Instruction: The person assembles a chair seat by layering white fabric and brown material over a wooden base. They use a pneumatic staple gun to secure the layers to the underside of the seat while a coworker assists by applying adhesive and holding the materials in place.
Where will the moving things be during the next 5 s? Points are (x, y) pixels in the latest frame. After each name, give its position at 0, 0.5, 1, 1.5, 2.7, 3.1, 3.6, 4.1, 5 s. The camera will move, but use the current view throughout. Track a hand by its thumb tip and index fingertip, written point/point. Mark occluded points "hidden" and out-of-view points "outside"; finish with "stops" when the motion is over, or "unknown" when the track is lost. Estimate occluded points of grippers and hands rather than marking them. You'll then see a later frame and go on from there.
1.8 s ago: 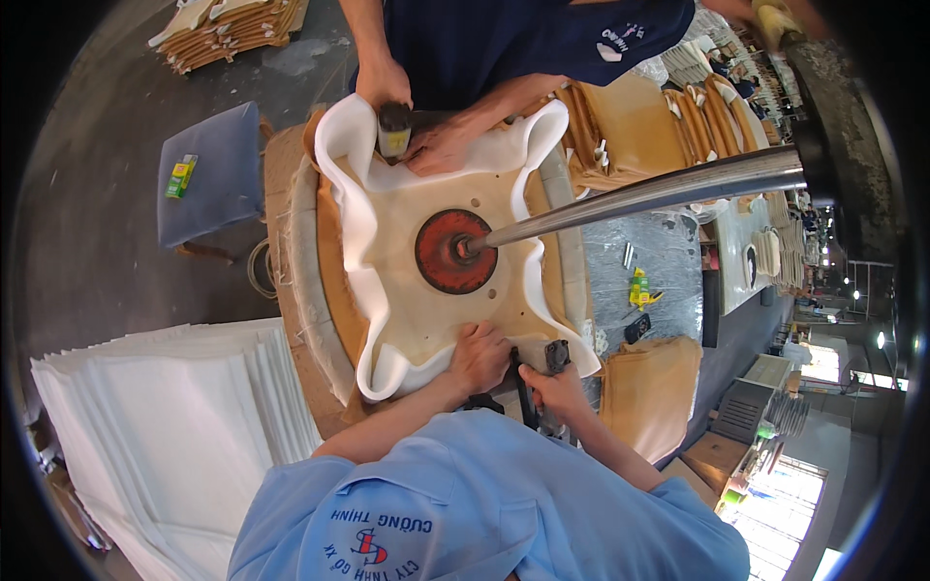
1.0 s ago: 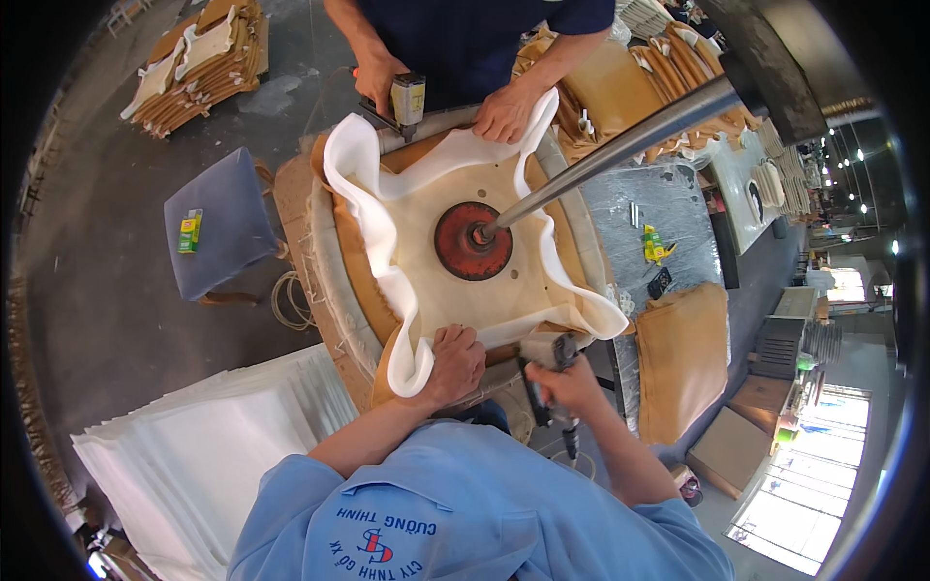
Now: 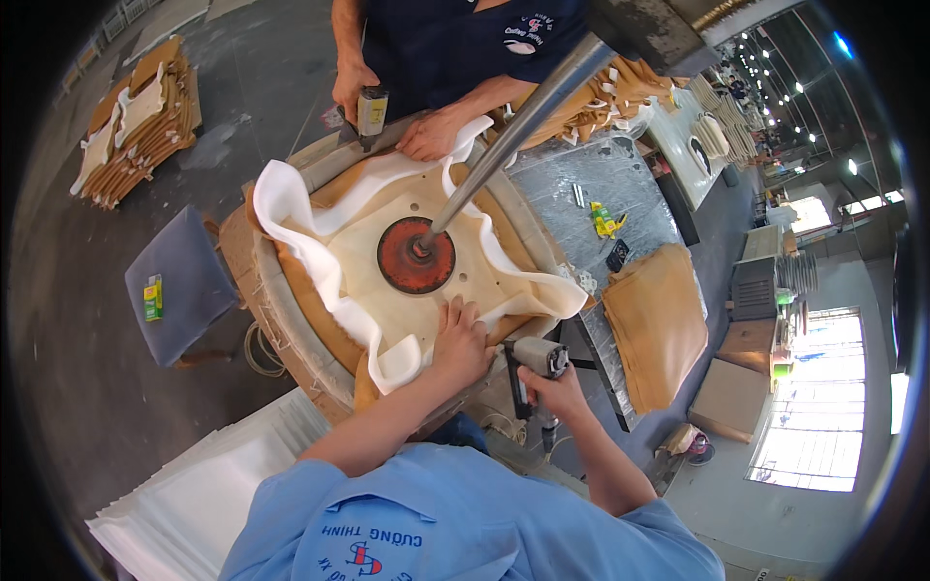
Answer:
gray pneumatic staple gun: (536, 370) (541, 341) (547, 333) (528, 339) (516, 343) (510, 349) (505, 353) (499, 357) (605, 325)
left hand: (492, 347)/(482, 332) (501, 332)/(496, 327) (496, 341)/(487, 333) (493, 336)/(489, 328) (471, 351)/(466, 337) (467, 348)/(462, 326) (459, 348)/(454, 317) (451, 342)/(453, 316) (484, 389)/(486, 348)
right hand: (516, 370)/(520, 368) (519, 344)/(525, 342) (515, 338)/(521, 334) (507, 345)/(513, 340) (493, 352)/(504, 350) (487, 357)/(499, 351) (483, 362)/(495, 356) (474, 366)/(488, 365) (591, 316)/(593, 315)

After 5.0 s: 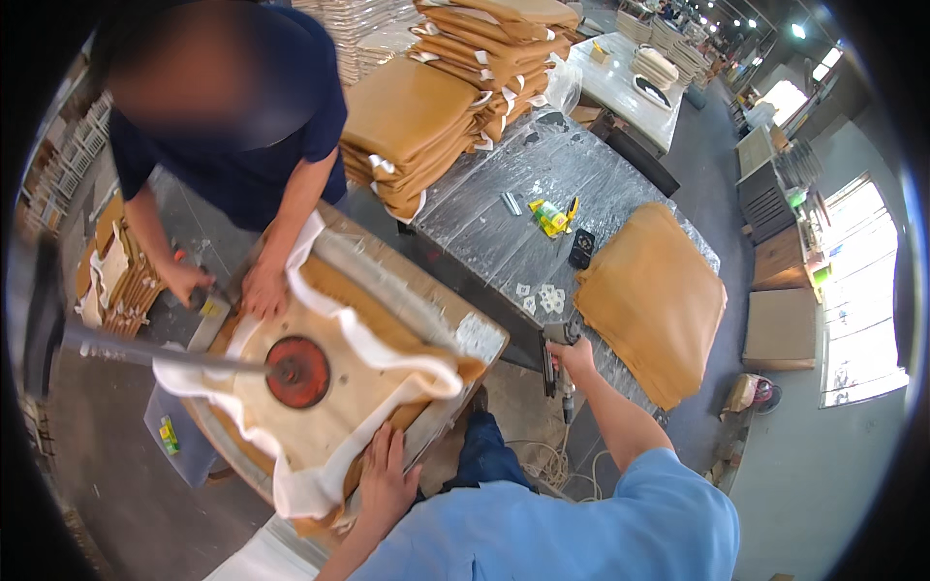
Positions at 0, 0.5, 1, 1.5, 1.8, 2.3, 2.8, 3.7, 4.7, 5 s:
gray pneumatic staple gun: (561, 352) (539, 282) (535, 276) (543, 283) stops
left hand: (417, 472)/(400, 435) (408, 471)/(387, 443) (403, 475)/(384, 446) (409, 472)/(399, 441) (418, 464)/(407, 438) (273, 493)/(251, 487) (280, 483)/(252, 476) (271, 483)/(245, 470) (273, 493)/(262, 478) (424, 470)/(420, 447)
right hand: (544, 345)/(549, 341) (533, 271)/(537, 273) (529, 271)/(531, 273) (554, 283)/(559, 278) (499, 290)/(502, 280) (432, 313)/(436, 304) (428, 323)/(434, 295) (431, 336)/(438, 309) (436, 346)/(443, 315) (432, 343)/(444, 317)

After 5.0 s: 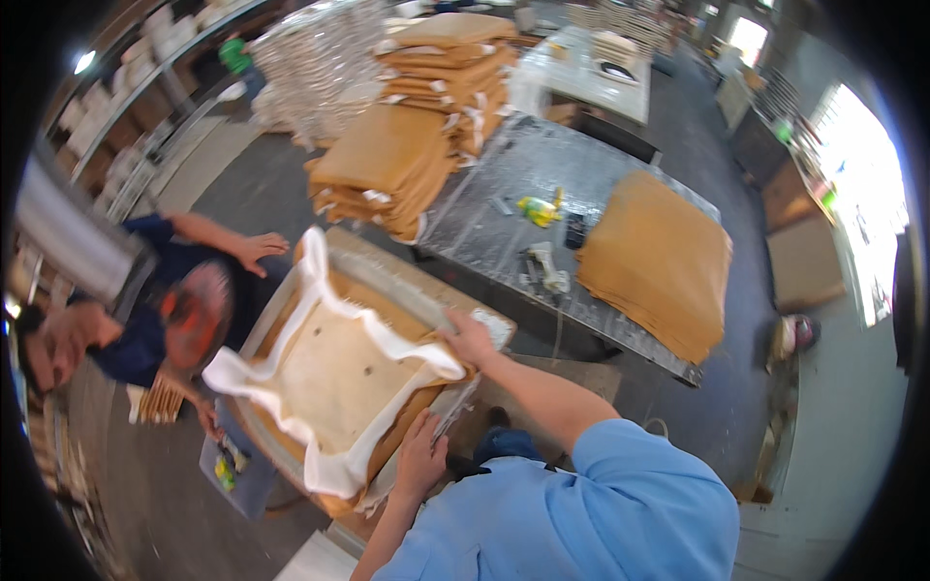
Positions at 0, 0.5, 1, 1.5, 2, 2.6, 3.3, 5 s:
brown leather sheet: (658, 261) (658, 261) (653, 246) (650, 252) (651, 247) (646, 246) (645, 259) hidden
left hand: (445, 440)/(439, 420) (456, 446)/(436, 416) (466, 446)/(429, 428) (475, 406)/(445, 384) (479, 375)/(452, 345) (473, 387)/(449, 356) (478, 375)/(457, 348) (464, 423)/(440, 393)
right hand: (439, 332)/(447, 309) (573, 294)/(572, 293) (595, 261)/(589, 260) (617, 263)/(622, 261) (603, 261)/(600, 258) (600, 259)/(595, 258) (634, 265)/(631, 267) unknown

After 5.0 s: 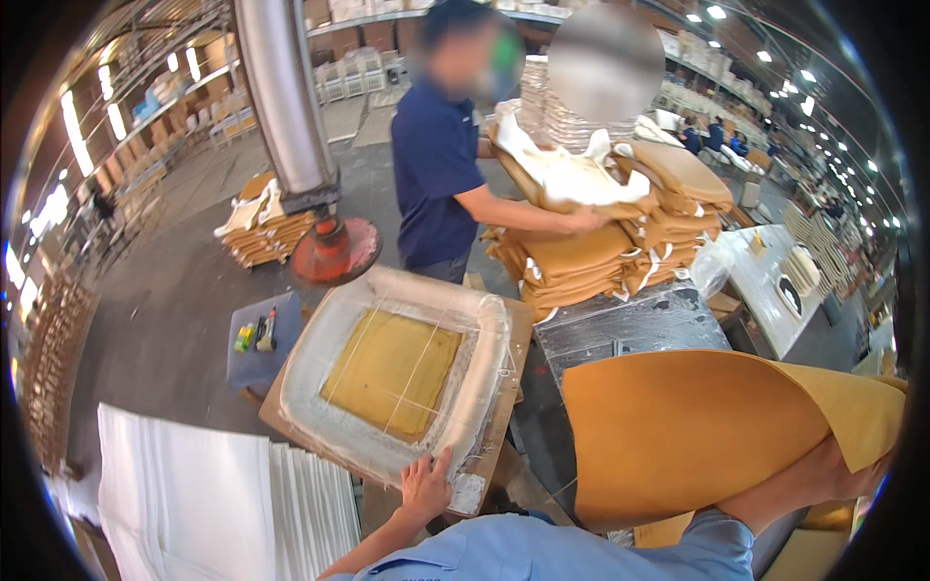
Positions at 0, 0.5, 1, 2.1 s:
brown leather sheet: hidden hidden (559, 395) (338, 199)
left hand: (446, 480)/(452, 446) (390, 490)/(381, 462) (395, 431)/(398, 405) (218, 206)/(225, 201)

